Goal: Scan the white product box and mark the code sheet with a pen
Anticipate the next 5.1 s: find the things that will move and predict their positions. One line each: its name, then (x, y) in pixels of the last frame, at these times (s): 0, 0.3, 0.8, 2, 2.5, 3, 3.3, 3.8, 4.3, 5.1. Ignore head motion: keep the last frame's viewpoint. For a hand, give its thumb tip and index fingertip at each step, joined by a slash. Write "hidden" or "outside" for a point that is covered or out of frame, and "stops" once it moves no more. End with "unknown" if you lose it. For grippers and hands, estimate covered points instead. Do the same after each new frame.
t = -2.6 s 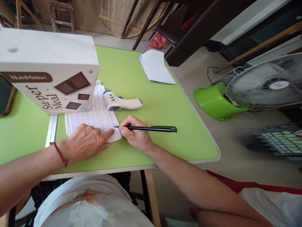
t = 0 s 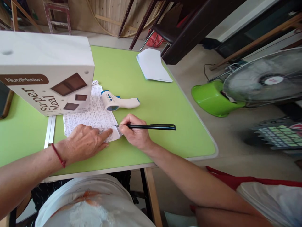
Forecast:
white NutriMotion product box: (49, 75) (49, 75) (49, 75) (49, 75) (49, 75) (48, 79) (49, 80) (70, 96) stops
black pen: (145, 127) (146, 127) (148, 134) (114, 104) (130, 122) (100, 131) stops
white and blue handheld scanner: (118, 102) (118, 102) (118, 102) (118, 102) (118, 102) (118, 102) (114, 108) hidden (94, 125) (89, 120)
left hand: (105, 143)/(108, 132) (105, 143)/(108, 132) (103, 143)/(107, 133) (95, 149)/(98, 143) unknown
right hand: (121, 126)/(125, 129) (122, 126)/(126, 129) (127, 120)/(125, 119) (100, 100)/(101, 102) (120, 104)/(117, 104) (119, 119)/(115, 118) (122, 115)/(113, 106) (146, 115)/(140, 95) (85, 140)/(88, 134) (78, 135)/(84, 130)

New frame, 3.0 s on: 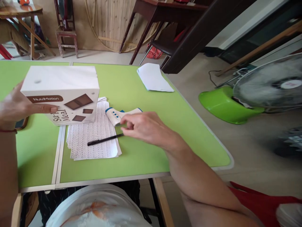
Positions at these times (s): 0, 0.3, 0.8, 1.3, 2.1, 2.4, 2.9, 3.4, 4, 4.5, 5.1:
white NutriMotion product box: (63, 95) (64, 95) (81, 108) (82, 109) (83, 108) (84, 108) (84, 108) (86, 110) (79, 92) stops
black pen: (106, 139) (106, 139) (106, 139) (106, 139) (106, 139) (106, 139) (106, 139) (106, 139) (106, 139) (108, 135) (150, 138)
white and blue handheld scanner: (120, 116) (120, 117) hidden (82, 140) (88, 132) (90, 131) (92, 130) (130, 116) (118, 118) (122, 118) (122, 118)
left hand: (57, 99)/(55, 84) (58, 96)/(61, 76) (74, 106)/(78, 88) (77, 108)/(82, 90) (76, 110)/(80, 88) (77, 110)/(81, 90) (77, 110)/(80, 88) (77, 114)/(84, 92) (73, 105)/(61, 73) unknown
right hand: (124, 128)/(121, 126) (128, 123)/(119, 115) (146, 124)/(141, 108) (93, 147)/(96, 141) (87, 142)/(92, 138) (87, 141)/(91, 139) (86, 141)/(90, 137) (130, 127)/(130, 109) (120, 124)/(121, 117) (121, 133)/(121, 137) (125, 139)/(124, 138)

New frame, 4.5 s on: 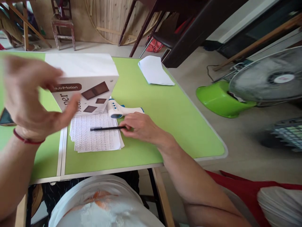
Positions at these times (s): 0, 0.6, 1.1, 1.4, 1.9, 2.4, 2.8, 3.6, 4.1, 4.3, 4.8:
black pen: (109, 128) (153, 129) (150, 142) (148, 142) (148, 143) (148, 143) (149, 143) (150, 142) (151, 142) stops
right hand: (122, 126)/(122, 130) (127, 131)/(126, 130) (123, 138)/(128, 143) (123, 138)/(127, 143) (122, 139)/(128, 144) (123, 139)/(128, 144) (124, 138)/(129, 143) (125, 137)/(130, 142) (125, 137)/(130, 142) (126, 137)/(131, 142) (131, 131)/(130, 133)

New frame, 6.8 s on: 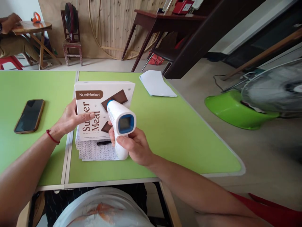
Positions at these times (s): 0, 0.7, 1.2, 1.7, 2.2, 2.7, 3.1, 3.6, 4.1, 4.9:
white NutriMotion product box: (101, 110) (102, 110) (102, 110) (102, 110) (100, 106) (82, 93) (75, 93) (78, 90) stops
black pen: (104, 143) (104, 143) (104, 143) (104, 143) (104, 143) (104, 143) (104, 143) (115, 141) (152, 153) (148, 156)
white and blue handheld scanner: (121, 125) (119, 127) (119, 128) (119, 128) (126, 124) (124, 114) (123, 116) (129, 118) stops
left hand: (97, 115)/(95, 101) (98, 120)/(95, 111) (98, 121)/(96, 113) (99, 121)/(95, 112) (94, 118)/(92, 102) (79, 106)/(73, 87) (73, 102)/(66, 85) (102, 131)/(103, 128) (115, 153)/(117, 143) (117, 153)/(118, 143)
right hand: (116, 137)/(114, 134) (112, 140)/(111, 137) (113, 141)/(111, 139) (112, 141)/(111, 138) (120, 141)/(115, 134) (125, 122)/(121, 110) (124, 123)/(121, 115) (128, 140)/(132, 144) (131, 147)/(132, 146) (125, 150)/(131, 156)

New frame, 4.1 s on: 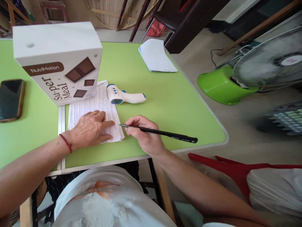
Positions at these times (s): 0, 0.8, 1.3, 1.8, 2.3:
black pen: (159, 132) (151, 136) (152, 136) (151, 137) (151, 138)
right hand: (127, 128)/(127, 127) (120, 132)/(126, 137) stops

